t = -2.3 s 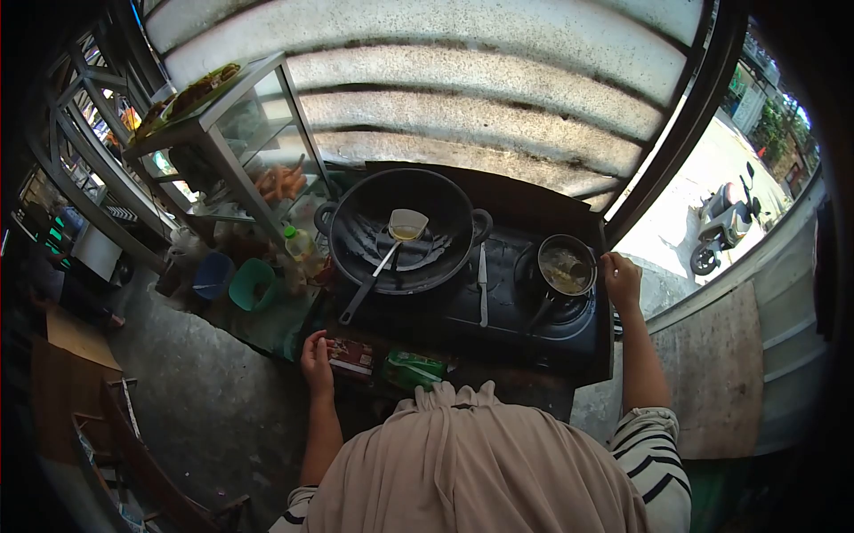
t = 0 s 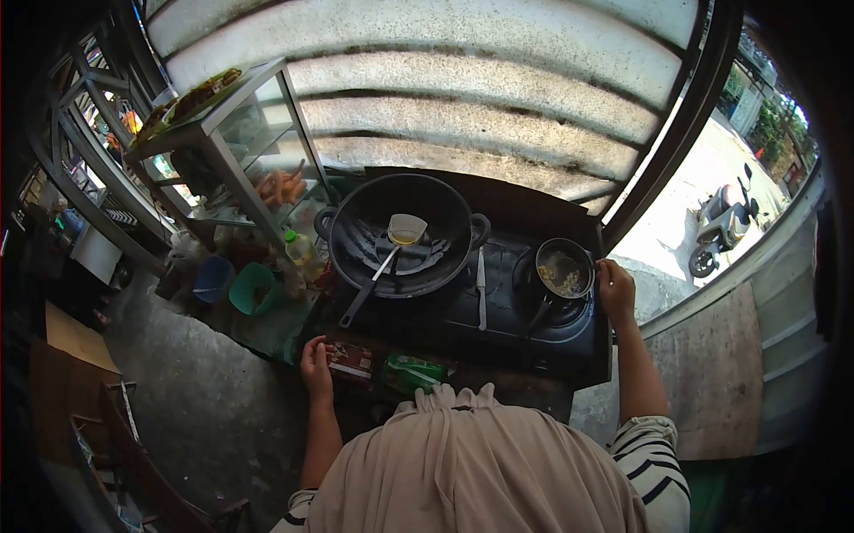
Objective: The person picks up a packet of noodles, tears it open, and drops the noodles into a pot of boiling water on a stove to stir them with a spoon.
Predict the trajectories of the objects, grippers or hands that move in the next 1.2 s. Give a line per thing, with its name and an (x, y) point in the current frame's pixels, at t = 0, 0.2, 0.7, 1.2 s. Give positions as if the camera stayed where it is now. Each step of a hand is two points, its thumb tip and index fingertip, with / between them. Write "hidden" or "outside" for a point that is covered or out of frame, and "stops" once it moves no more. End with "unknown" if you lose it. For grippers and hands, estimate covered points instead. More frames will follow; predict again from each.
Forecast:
metal spoon: (587, 270) (566, 277) (573, 275) (586, 274)
right hand: (603, 265)/(601, 266) (582, 275)/(582, 274) (591, 267)/(586, 269) (610, 278)/(604, 277)

